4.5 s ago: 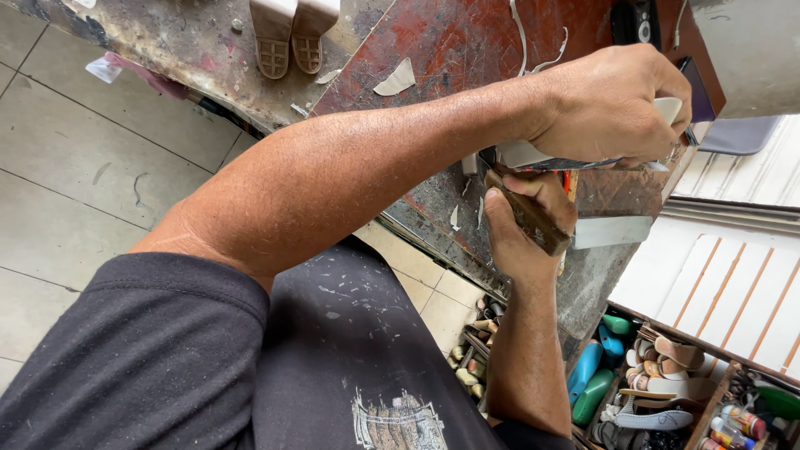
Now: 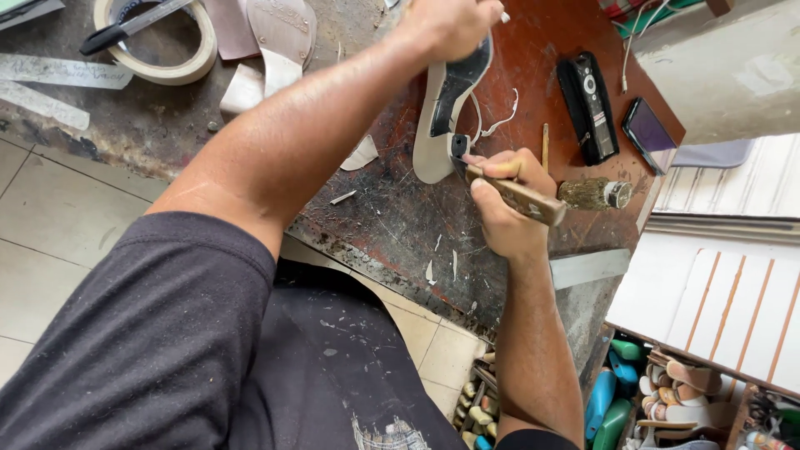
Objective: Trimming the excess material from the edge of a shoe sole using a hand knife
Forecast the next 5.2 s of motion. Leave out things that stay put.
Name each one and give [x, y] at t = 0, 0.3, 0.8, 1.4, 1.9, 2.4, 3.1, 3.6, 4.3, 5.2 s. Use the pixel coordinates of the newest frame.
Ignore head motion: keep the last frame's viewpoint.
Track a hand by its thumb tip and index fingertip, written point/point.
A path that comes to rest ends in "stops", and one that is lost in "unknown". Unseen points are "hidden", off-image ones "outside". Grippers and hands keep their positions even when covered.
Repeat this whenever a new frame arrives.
beige high-heeled shoe sole with black tread: hidden [443, 86] [441, 157] [419, 153] [418, 154] [418, 156] [438, 164] [426, 170] stops
wooden-handled knife: [515, 195] [523, 156] [498, 218] [469, 249] [476, 249] [477, 248] [474, 220] [460, 230] [461, 235] [468, 229]
right hand: [475, 179]/[487, 177] [484, 149]/[493, 144] [438, 207]/[441, 198] [418, 216]/[425, 217] [421, 222]/[430, 222] [422, 229]/[432, 223] [422, 199]/[430, 195] [410, 201]/[415, 199] [411, 208]/[421, 206] [414, 213]/[422, 210]

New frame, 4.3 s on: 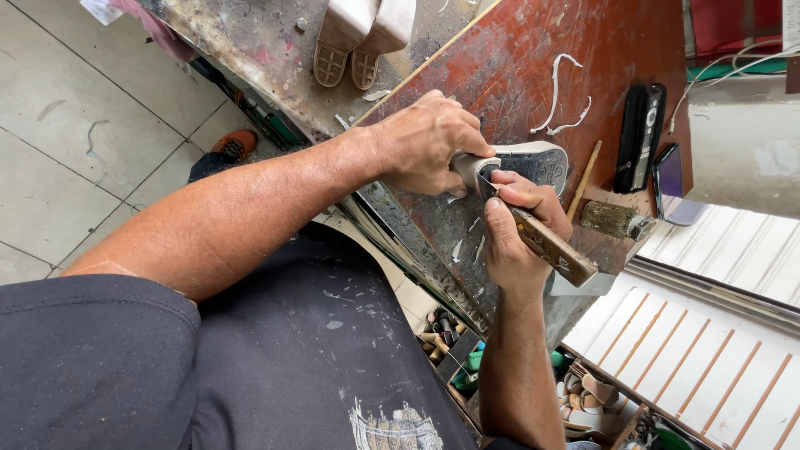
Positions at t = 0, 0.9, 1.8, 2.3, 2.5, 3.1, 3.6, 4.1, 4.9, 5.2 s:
beige high-heeled shoe sole with black tread: [510, 164] [513, 162] [479, 184] [476, 187] [477, 187] [471, 209] [473, 217] [473, 206] stops
wooden-handled knife: [540, 238] [548, 234] [544, 224] [542, 229] [545, 227] [559, 214] [553, 224] [550, 214] [537, 226] [540, 225]
left hand: [461, 190]/[490, 164] [463, 191]/[493, 163] [468, 174]/[494, 157] [467, 178]/[494, 156] [467, 179]/[494, 156] [465, 177]/[499, 162] [462, 195]/[503, 158] [461, 179]/[496, 144] stops
right hand: [494, 196]/[506, 197] [494, 202]/[506, 201] [502, 179]/[510, 177] [494, 185]/[508, 187] [493, 187]/[506, 188] [516, 181]/[515, 184] [513, 188]/[521, 179] [509, 174]/[519, 173] [496, 182]/[507, 185] [495, 185]/[509, 188]

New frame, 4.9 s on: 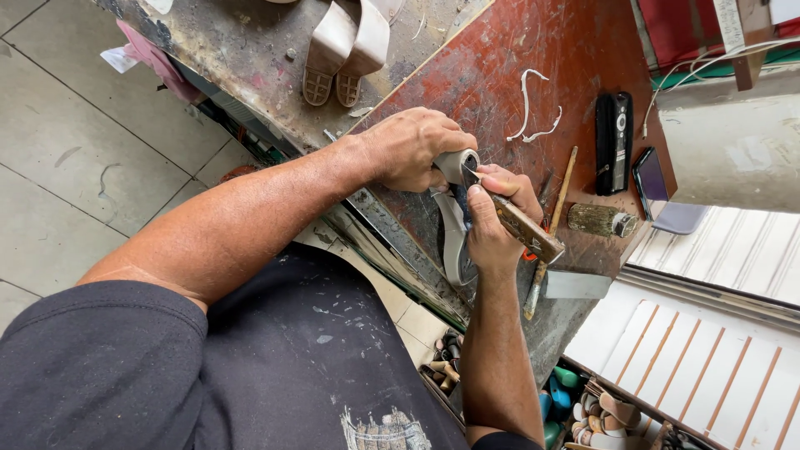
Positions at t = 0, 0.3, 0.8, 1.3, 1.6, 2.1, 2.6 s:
wooden-handled knife: [516, 221] [519, 220] [519, 225] [516, 226] [515, 233] [506, 243] [500, 248]
right hand: [474, 183]/[485, 185] [474, 186]/[486, 187] [472, 190]/[485, 192] [473, 194]/[485, 197] [471, 200]/[483, 202] [470, 209]/[480, 211] [465, 215]/[474, 218]

